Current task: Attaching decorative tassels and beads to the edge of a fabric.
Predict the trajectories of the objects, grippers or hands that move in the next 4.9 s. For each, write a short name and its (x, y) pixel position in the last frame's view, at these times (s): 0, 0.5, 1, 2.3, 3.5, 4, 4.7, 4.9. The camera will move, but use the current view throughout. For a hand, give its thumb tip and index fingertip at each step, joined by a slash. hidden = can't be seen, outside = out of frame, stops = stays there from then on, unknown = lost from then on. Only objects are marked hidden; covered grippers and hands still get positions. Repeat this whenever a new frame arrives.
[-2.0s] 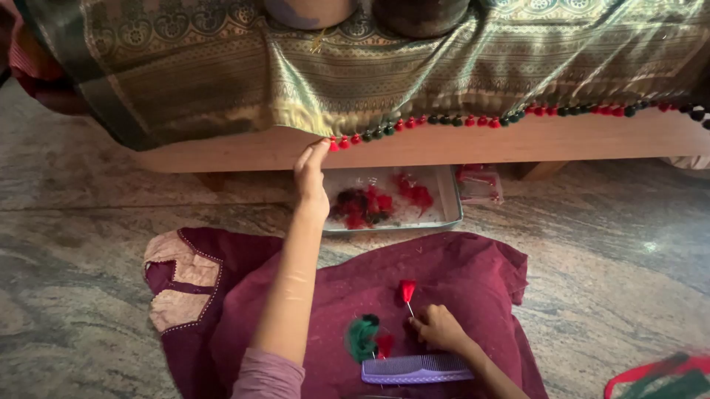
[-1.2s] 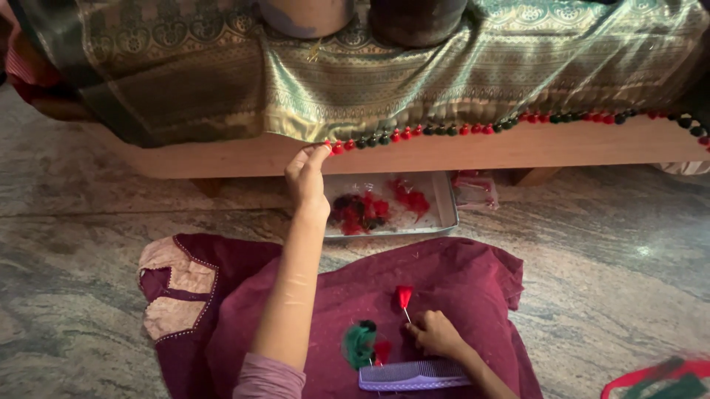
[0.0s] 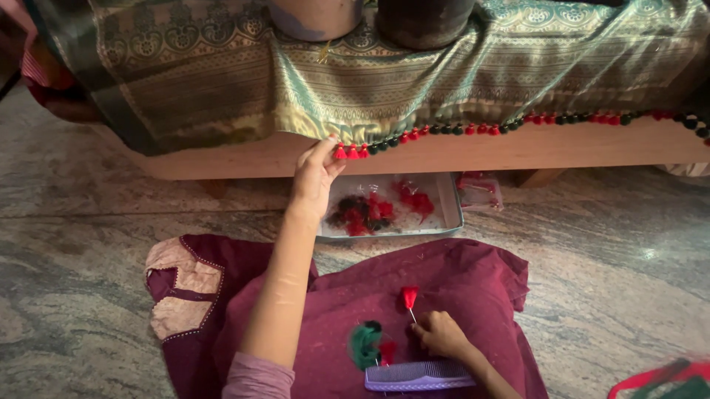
left hand: (327, 139)/(337, 138) (336, 152)/(339, 152) (334, 149)/(334, 148) (345, 154)/(340, 148) (375, 149)/(380, 150) (374, 166)/(379, 166) (328, 134)/(376, 123) (324, 133)/(379, 122)

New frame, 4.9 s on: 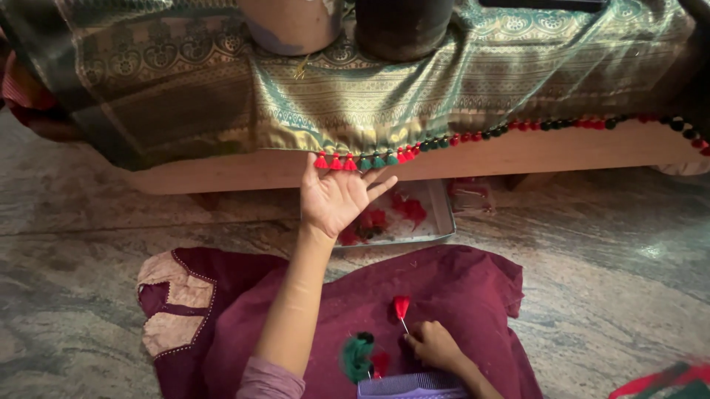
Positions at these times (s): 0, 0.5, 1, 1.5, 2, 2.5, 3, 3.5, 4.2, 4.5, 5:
green and gold saree with tasselled edge: (351, 100) (353, 99) (354, 98) (355, 98) (359, 80) stops
purple comb: (410, 387) (410, 387) (410, 387) (410, 387) (410, 387) (410, 387) (424, 377) (436, 340) (496, 387) stops
red thread tassel on a needle: (401, 307) (401, 307) (402, 305) (403, 303) (376, 306) (322, 340) stops
red thread tassel on a needle: (379, 364) (379, 364) (379, 364) (379, 364) (379, 364) (379, 364) (379, 364) (379, 364) (379, 364) (389, 362) (380, 380)
left hand: (308, 148)/(362, 135) (309, 148)/(374, 142) (303, 151)/(358, 153) (323, 161)/(332, 154) (333, 243)/(336, 240) (262, 322)/(254, 314) (265, 313)/(258, 313) (264, 326)/(260, 325) (261, 344)/(261, 339) (271, 349)/(268, 343) (392, 375)/(383, 366)
right hand: (406, 335)/(410, 342) (406, 334)/(412, 343) (407, 331)/(411, 340) (406, 330)/(410, 334) (370, 333)/(370, 343) (378, 387)/(375, 366) (446, 389)/(435, 370) (450, 363)/(445, 351) (391, 398)/(390, 393) outside (401, 388)/(400, 385)

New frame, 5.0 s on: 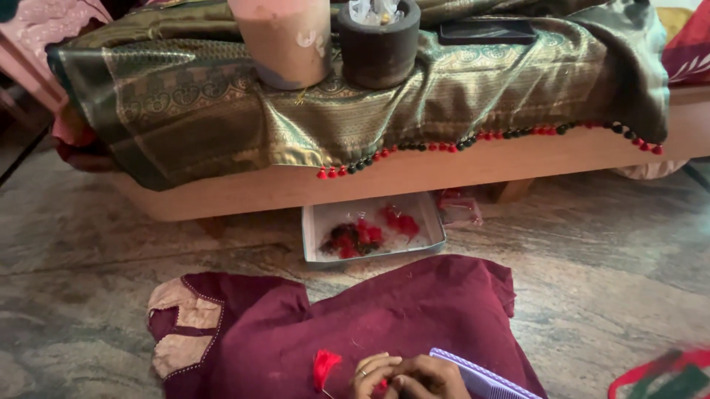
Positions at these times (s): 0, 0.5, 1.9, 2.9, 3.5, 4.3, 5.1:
purple comb: (488, 377) (488, 377) (526, 312) (478, 306) (473, 340) (443, 375) (443, 375)
green thread tassel: hidden hidden (488, 322) (441, 301) (442, 286) (344, 232) (353, 217)
red thread tassel on a needle: (384, 383) (372, 350) stops
left hand: (394, 375)/(385, 366) (404, 393)/(398, 391) (461, 324)/(465, 325) (422, 307)/(426, 308) (411, 277)/(416, 279) (322, 160)/(322, 160) (334, 166)/(333, 172)
right hand: (401, 381)/(400, 379) (414, 389)/(410, 378) (531, 343)/(531, 343) (482, 322)/(482, 311) (481, 324)/(480, 327) (356, 184)/(353, 186) (345, 181)/(344, 179)

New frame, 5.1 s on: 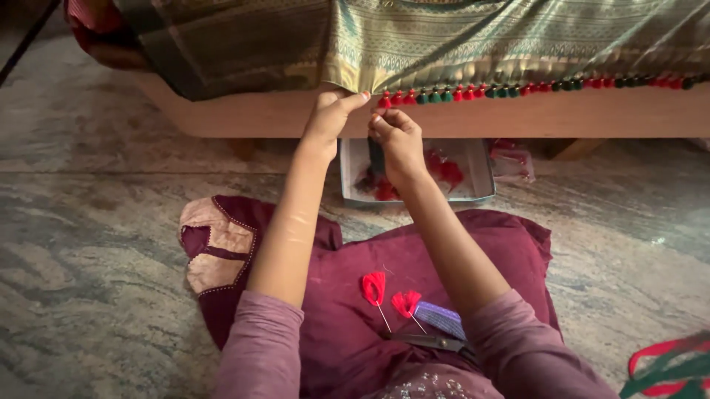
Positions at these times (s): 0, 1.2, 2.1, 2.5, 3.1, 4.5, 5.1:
green and gold saree with tasselled edge: (394, 39) (416, 34) (404, 33) (400, 40) (400, 28) (400, 28) (405, 33)
green thread tassel: (376, 158) (391, 156) (374, 158) (368, 157) (369, 153) (354, 145) (357, 134)
left hand: (364, 95)/(362, 103) (379, 85)/(379, 91) (366, 85)/(369, 89) (363, 87)/(366, 89) (358, 83)/(359, 89) (360, 89)/(362, 87) (362, 72)/(368, 95)
right hand: (374, 115)/(374, 113) (389, 117)/(386, 112) (376, 113)/(376, 107) (371, 113)/(372, 105) (367, 109)/(368, 102) (370, 98)/(395, 80) (372, 84)/(374, 85)

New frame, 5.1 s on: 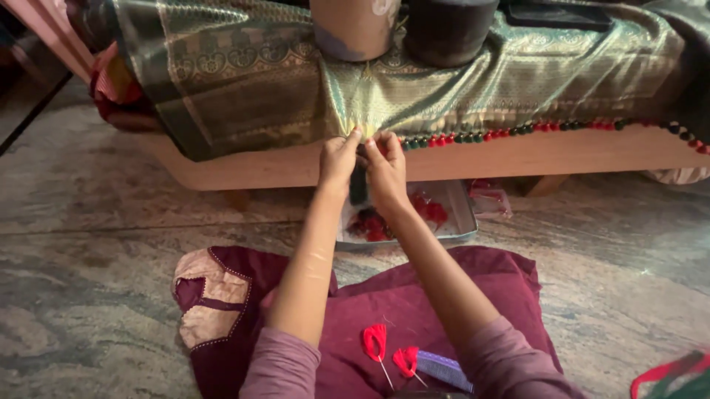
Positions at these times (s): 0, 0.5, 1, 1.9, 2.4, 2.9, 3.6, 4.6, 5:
green and gold saree with tasselled edge: (394, 94) (387, 97) (382, 98) (371, 86) (354, 99) (372, 110) (380, 103) stops
green thread tassel: (358, 183) (360, 183) (359, 177) (355, 169) (355, 150) (358, 130) (354, 178) (355, 168) (352, 173)
left hand: (359, 129)/(366, 148) (355, 133)/(360, 149) (355, 145)/(360, 137) (352, 138)/(361, 126) (343, 144)/(362, 142) (355, 151)/(364, 148) (351, 158)/(341, 163) (349, 157)/(354, 163) (355, 154)/(360, 156)
right hand: (369, 139)/(371, 140) (369, 141)/(366, 146) (365, 128)/(365, 124) (360, 108)/(358, 110) (370, 68)/(370, 70) (377, 55)/(379, 61) (351, 213)/(347, 207) (354, 167)/(350, 170) (365, 198)/(367, 183)

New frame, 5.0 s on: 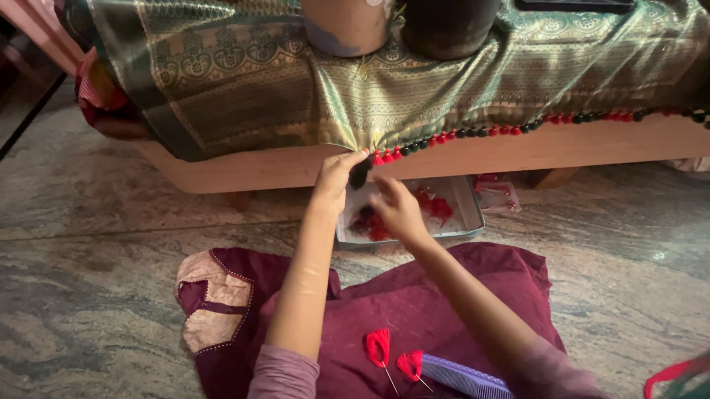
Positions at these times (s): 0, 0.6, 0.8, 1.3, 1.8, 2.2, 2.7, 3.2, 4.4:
purple comb: (468, 378) (487, 293) (466, 212) (430, 181) (435, 198) (439, 193) (442, 248) (451, 353) (451, 353)
green thread tassel: (359, 173) (360, 174) (363, 175) (359, 174) (361, 176) (365, 175) (365, 179) (363, 190) (366, 183)
left hand: (363, 153)/(369, 155) (362, 150)/(368, 156) (359, 150)/(364, 154) (355, 153)/(362, 154) (358, 154)/(363, 158) (365, 156)/(367, 168) (365, 158)/(372, 168) (366, 181)/(372, 184) (368, 169)/(365, 179)
right hand: (374, 200)/(376, 183) (485, 293)/(475, 283) (442, 216)/(424, 204) (402, 192)/(387, 177) (420, 195)/(415, 185) (405, 169)/(397, 173) (422, 226)/(414, 213) (387, 193)/(377, 183) (406, 186)/(403, 177)

